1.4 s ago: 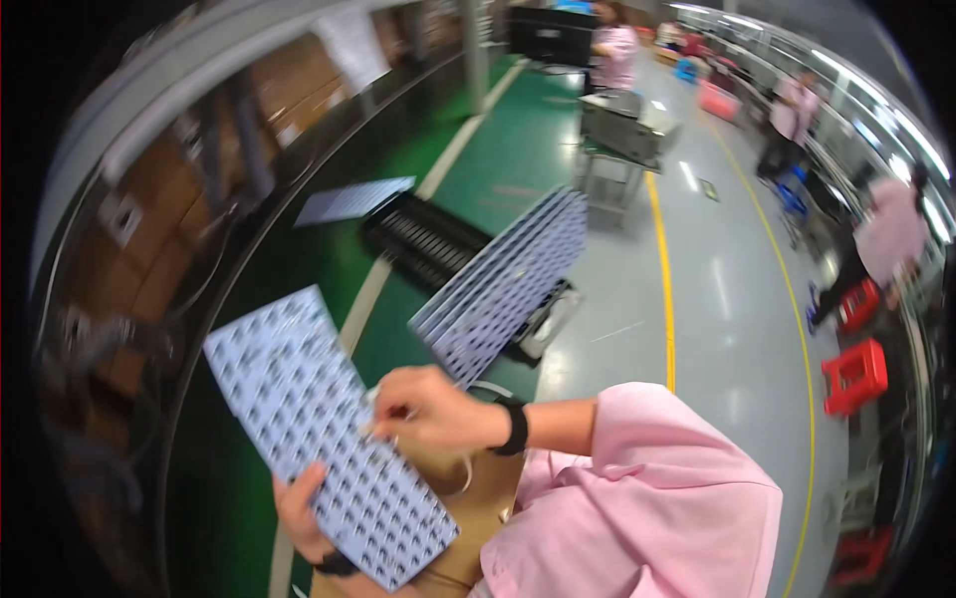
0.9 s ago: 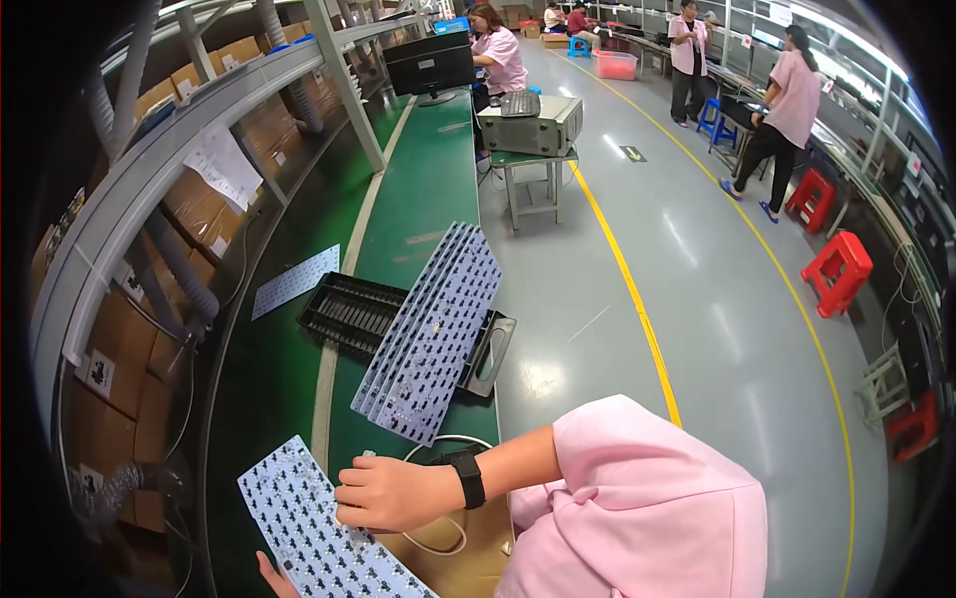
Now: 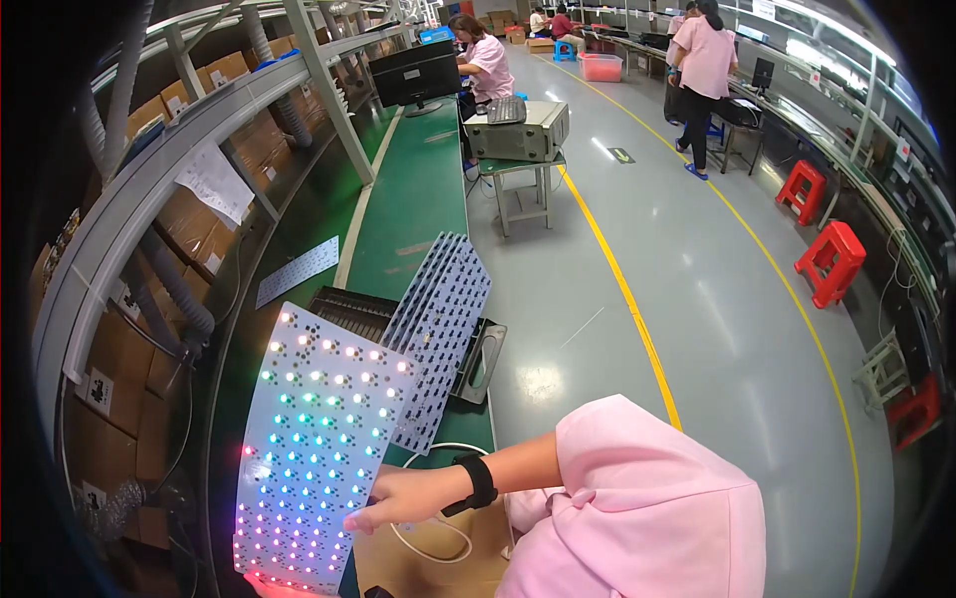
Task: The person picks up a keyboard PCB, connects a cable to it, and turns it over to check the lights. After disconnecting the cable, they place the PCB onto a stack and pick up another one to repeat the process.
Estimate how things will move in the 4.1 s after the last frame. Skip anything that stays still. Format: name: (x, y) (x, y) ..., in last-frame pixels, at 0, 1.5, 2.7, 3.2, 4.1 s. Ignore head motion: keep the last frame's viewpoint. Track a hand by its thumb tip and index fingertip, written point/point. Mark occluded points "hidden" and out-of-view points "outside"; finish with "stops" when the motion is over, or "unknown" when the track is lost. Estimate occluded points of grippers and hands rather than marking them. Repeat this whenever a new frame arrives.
white keyboard PCB: (318, 448) (329, 450) (330, 461) stops
left hand: (260, 560)/(254, 544) (266, 555)/(270, 527) (275, 548)/(276, 525) (275, 547)/(277, 527) (268, 552)/(272, 526)
right hand: (351, 526)/(359, 527) (372, 496)/(374, 498) (377, 482)/(391, 496) (379, 476)/(388, 492) (379, 472)/(392, 488)

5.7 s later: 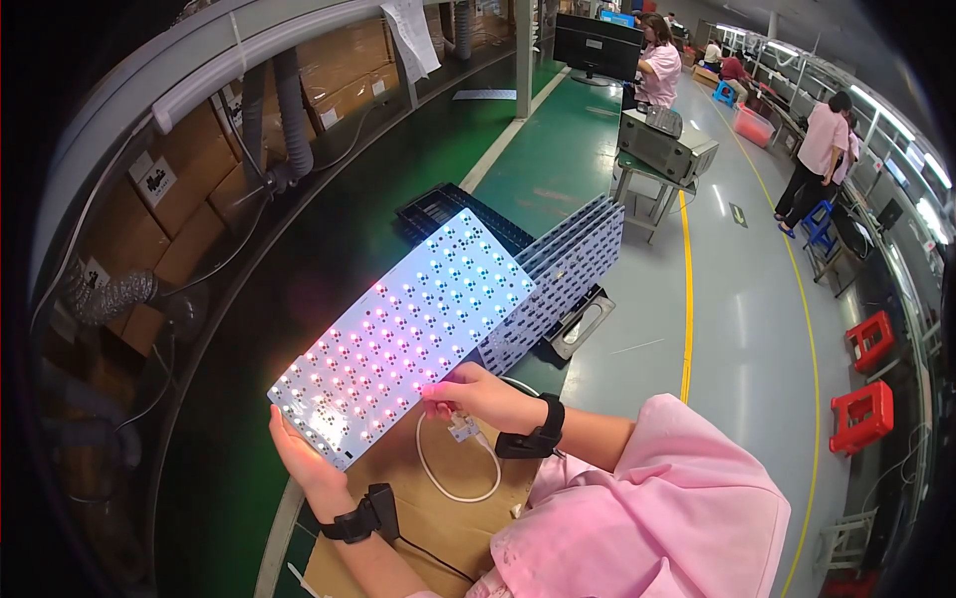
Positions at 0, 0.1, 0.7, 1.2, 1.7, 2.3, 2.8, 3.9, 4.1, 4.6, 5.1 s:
white keyboard PCB: (400, 335) (400, 334) (401, 337) (401, 341) (401, 339) (401, 333) (401, 334) (403, 330) (404, 330) (407, 326) (412, 316)

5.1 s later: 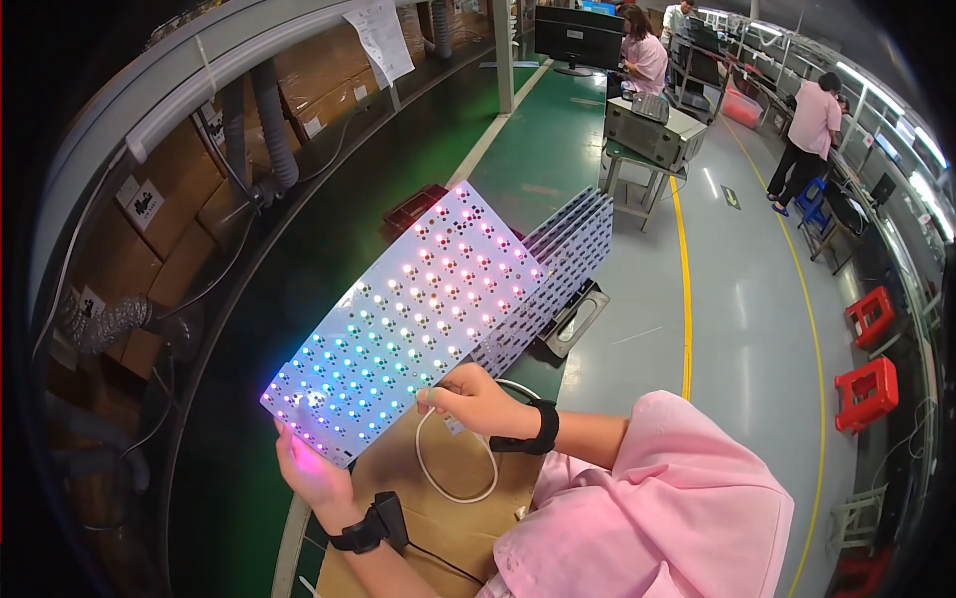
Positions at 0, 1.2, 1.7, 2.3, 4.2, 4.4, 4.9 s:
white keyboard PCB: (403, 321) (402, 320) (408, 319) (409, 320) (386, 336) (371, 349) (368, 357)
left hand: (281, 427)/(287, 389) (277, 430)/(289, 392) (275, 431)/(288, 392) (274, 432)/(288, 394) (280, 426)/(292, 395) (279, 427)/(290, 397) (295, 417)/(306, 395)

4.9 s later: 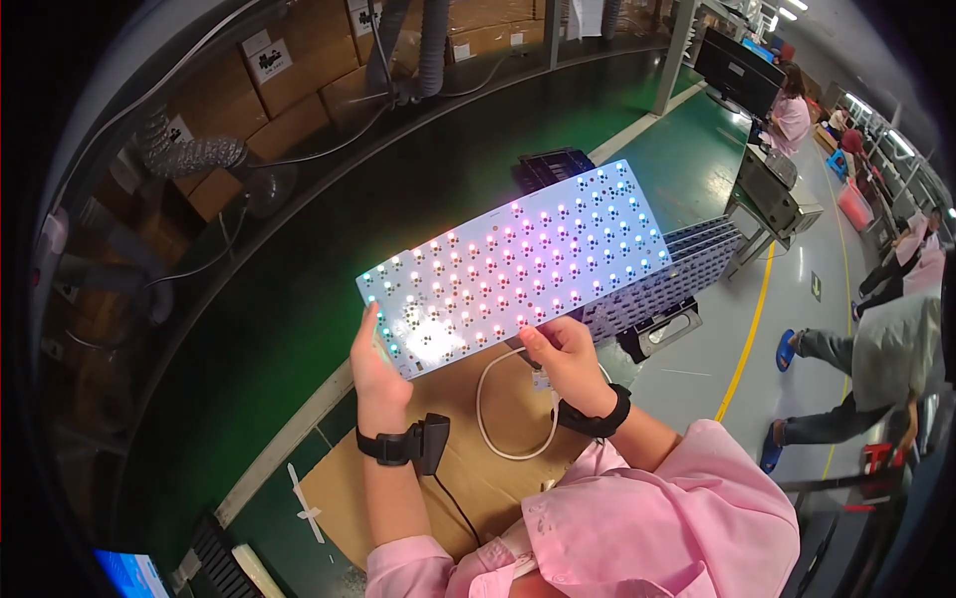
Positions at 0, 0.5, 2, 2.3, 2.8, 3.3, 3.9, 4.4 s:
white keyboard PCB: (515, 268) (322, 278) (384, 225) stops
white keyboard PCB: hidden hidden (631, 235) (515, 192) (430, 327) (412, 302) (430, 334) (468, 337)
white connector cable: (512, 457) (501, 461) (533, 465) (516, 460) (512, 462) (500, 472) (532, 449) (543, 439)
left hand: (369, 305)/(388, 289) (303, 340)/(311, 319) (544, 278)/(557, 273) (403, 270)/(415, 251) (266, 339)/(290, 324) (257, 337)/(307, 288) (386, 312)/(388, 265) (439, 330)/(429, 269)
right hand: (523, 332)/(528, 351) (525, 334)/(526, 349) (547, 357)/(545, 362) (556, 349)/(552, 358) (593, 287)/(565, 293) (575, 326)/(557, 338) (540, 324)/(532, 328) (537, 342)/(539, 336)

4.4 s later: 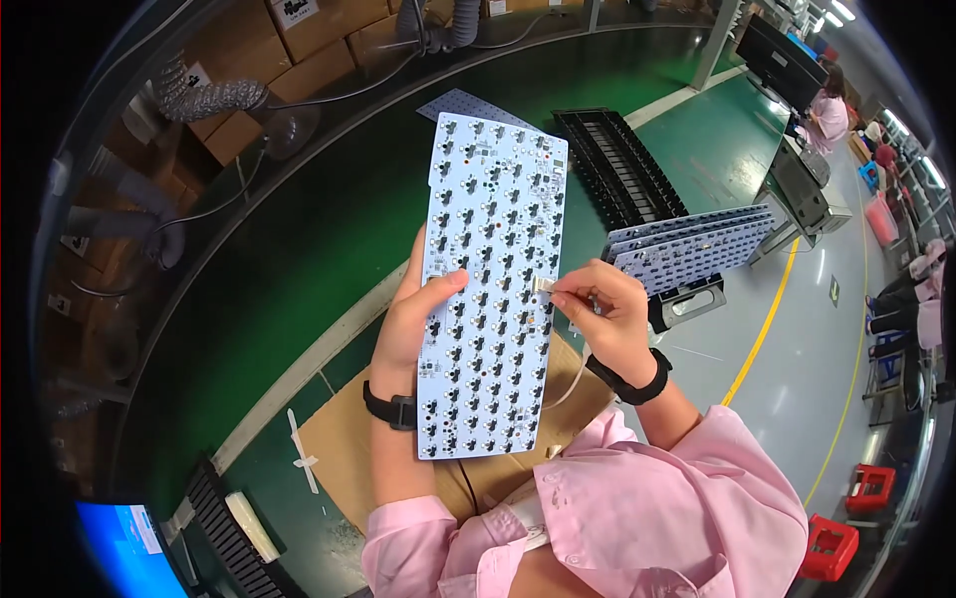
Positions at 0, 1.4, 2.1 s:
white keyboard PCB: (491, 284) (502, 286) (481, 336)
white connector cable: (559, 401) (568, 393) (571, 379)
left hand: (463, 273)/(456, 210) (484, 288)/(466, 217) (375, 241)/(421, 213)
right hand: (562, 298)/(565, 291) (562, 302)/(584, 306) (533, 307)/(530, 288)

